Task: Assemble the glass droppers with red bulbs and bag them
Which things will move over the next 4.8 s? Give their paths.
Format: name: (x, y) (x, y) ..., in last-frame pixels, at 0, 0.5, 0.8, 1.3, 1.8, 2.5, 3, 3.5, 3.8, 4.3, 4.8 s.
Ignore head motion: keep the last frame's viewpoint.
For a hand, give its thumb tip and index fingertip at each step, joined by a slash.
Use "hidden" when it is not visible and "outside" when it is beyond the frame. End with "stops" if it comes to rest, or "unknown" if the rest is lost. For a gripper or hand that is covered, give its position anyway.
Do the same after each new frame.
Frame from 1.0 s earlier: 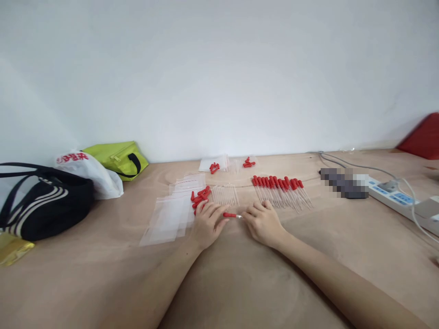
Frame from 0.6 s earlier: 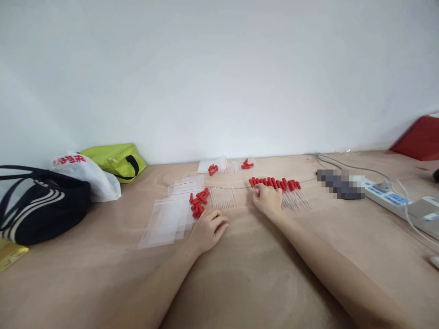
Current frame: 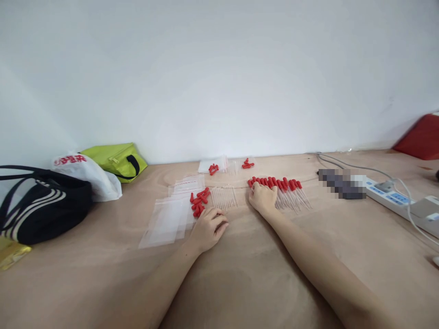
glass dropper with red bulb: (252, 186) (242, 187) (242, 192) stops
red rubber bulb: hidden hidden (197, 198) (195, 187) (221, 218) (225, 219) (227, 225) (226, 226) (226, 227) (236, 202) (248, 183)
clear glass dropper tube: hidden hidden hidden (243, 194) (242, 210) (236, 219) (237, 223) (235, 224) (234, 225) (247, 205) (251, 191)
left hand: (226, 224)/(227, 225) (205, 202)/(203, 200) (206, 198)/(201, 196) (201, 191)/(198, 187) (224, 221)/(226, 215) (226, 222)/(230, 221) (228, 226)/(231, 228) (230, 226)/(230, 228) (230, 227)/(230, 230) (223, 219)/(224, 209) (223, 222)/(225, 220)
right hand: (254, 191)/(255, 191) (239, 194)/(240, 193) (240, 196)/(241, 195) (247, 198)/(244, 192) (249, 214)/(244, 215) (243, 222)/(237, 220) (244, 222)/(239, 223) (244, 224)/(240, 226) (241, 224)/(238, 227) (250, 208)/(251, 210) (253, 191)/(254, 190)

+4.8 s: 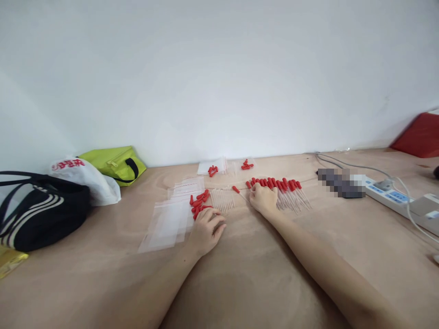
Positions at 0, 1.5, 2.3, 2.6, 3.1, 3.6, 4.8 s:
red rubber bulb: hidden (195, 189) (222, 217) (222, 220) (224, 222) (226, 227) (227, 224)
clear glass dropper tube: hidden (233, 195) (243, 209) (238, 217) (234, 221) stops
left hand: (223, 224)/(226, 222) (201, 193)/(198, 194) (221, 221)/(224, 216) (223, 222)/(226, 220) (227, 224)/(228, 224) (228, 227)/(229, 230) (228, 225)/(230, 223)
right hand: (254, 192)/(255, 191) (232, 196)/(236, 198) (255, 210)/(246, 206) (250, 218)/(241, 216) (244, 221)/(237, 220) (245, 222)/(238, 224) (242, 225)/(240, 225)

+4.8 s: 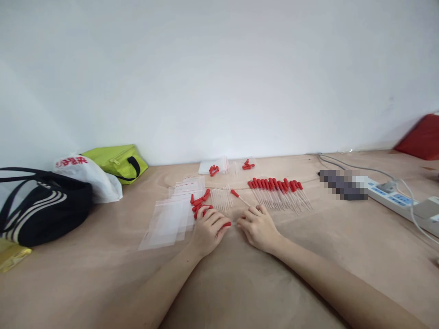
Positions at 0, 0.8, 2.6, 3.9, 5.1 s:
red rubber bulb: (227, 224) (246, 185) stops
clear glass dropper tube: (235, 223) (250, 191) hidden (253, 197) (253, 197)
red rubber bulb: hidden hidden (190, 185) (223, 218) (224, 227)
clear glass dropper tube: hidden hidden (231, 193) (233, 219) (233, 226)
left hand: (228, 224)/(230, 223) (222, 222)/(224, 219) (193, 188)/(190, 182) (224, 220)/(229, 220) (228, 228)/(229, 230)
right hand: (241, 224)/(240, 225) (250, 193)/(251, 192) (233, 191)/(234, 190) (243, 220)/(236, 218) (239, 225)/(238, 228)

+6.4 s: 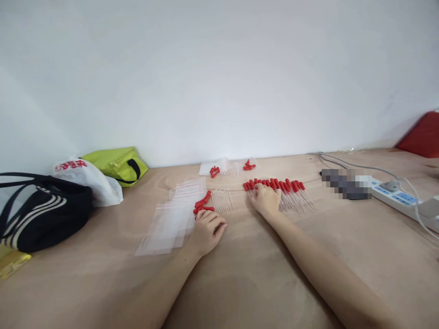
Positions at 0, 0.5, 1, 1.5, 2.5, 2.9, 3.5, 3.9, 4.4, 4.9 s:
red rubber bulb: hidden hidden (206, 188) (223, 216) (227, 226) (224, 230) (224, 233) (224, 226) (247, 182) (247, 186)
clear glass dropper tube: hidden hidden (229, 195) (245, 203) (236, 225) (237, 227) (236, 231) (234, 225) (253, 192) (250, 193)
left hand: (225, 223)/(225, 227) (204, 201)/(203, 200) (210, 192)/(209, 189) (221, 216)/(217, 217) (226, 227)/(232, 228) (230, 231)/(229, 232) (230, 232)/(232, 234) (227, 226)/(229, 225) (222, 226)/(225, 223) (223, 226)/(224, 230)
right hand: (256, 190)/(256, 190) (247, 192)/(247, 193) (232, 200)/(232, 196) (250, 208)/(245, 207) (246, 224)/(239, 224) (246, 226)/(243, 228) (243, 230)/(243, 234) (239, 228)/(242, 229) (255, 193)/(255, 198) (252, 191)/(254, 193)

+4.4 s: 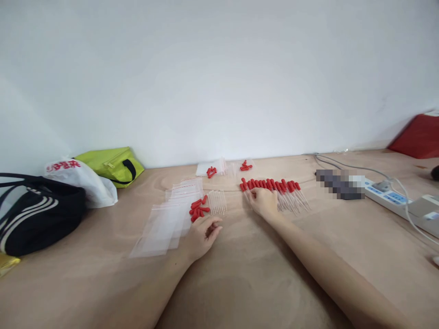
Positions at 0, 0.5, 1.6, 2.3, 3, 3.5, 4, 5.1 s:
red rubber bulb: hidden hidden (200, 197) (220, 219) (223, 222) (225, 228) (223, 227) (237, 187)
clear glass dropper tube: hidden hidden (225, 198) (235, 212) (232, 221) (232, 225) (232, 226) (241, 194)
left hand: (218, 228)/(221, 224) (219, 228)/(220, 231) (205, 197)/(205, 201) (222, 220)/(224, 216) (224, 222)/(225, 224) (226, 227)/(228, 229) (226, 228)/(227, 230) (206, 208)/(207, 204)
right hand: (251, 194)/(251, 199) (249, 192)/(251, 194) (231, 200)/(231, 196) (242, 216)/(238, 215) (240, 220)/(235, 221) (239, 224)/(238, 227) (238, 225)/(237, 228) (243, 194)/(243, 191)

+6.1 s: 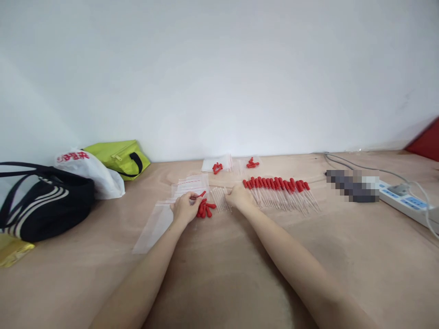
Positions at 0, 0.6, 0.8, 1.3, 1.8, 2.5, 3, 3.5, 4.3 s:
red rubber bulb: (202, 195) (229, 211) (229, 213) (230, 216) (231, 221) (229, 224) (233, 219) (245, 183) (245, 183)
clear glass dropper tube: (228, 196) (245, 205) (242, 209) (239, 216) (240, 220) (239, 222) (238, 219) (249, 192) hidden
left hand: (200, 197)/(198, 198) (227, 212)/(230, 207) (230, 216)/(231, 213) (231, 217)/(235, 214) (232, 220)/(237, 223) (235, 224)/(237, 226) (233, 220)/(239, 218) (218, 207)/(209, 190) (208, 202)/(208, 199)
right hand: (227, 196)/(231, 196) (254, 210)/(247, 207) (255, 215)/(244, 212) (250, 220)/(240, 218) (250, 220)/(243, 221) (247, 223)/(243, 226) (244, 222)/(242, 223) (253, 192)/(253, 189) (231, 198)/(232, 194)

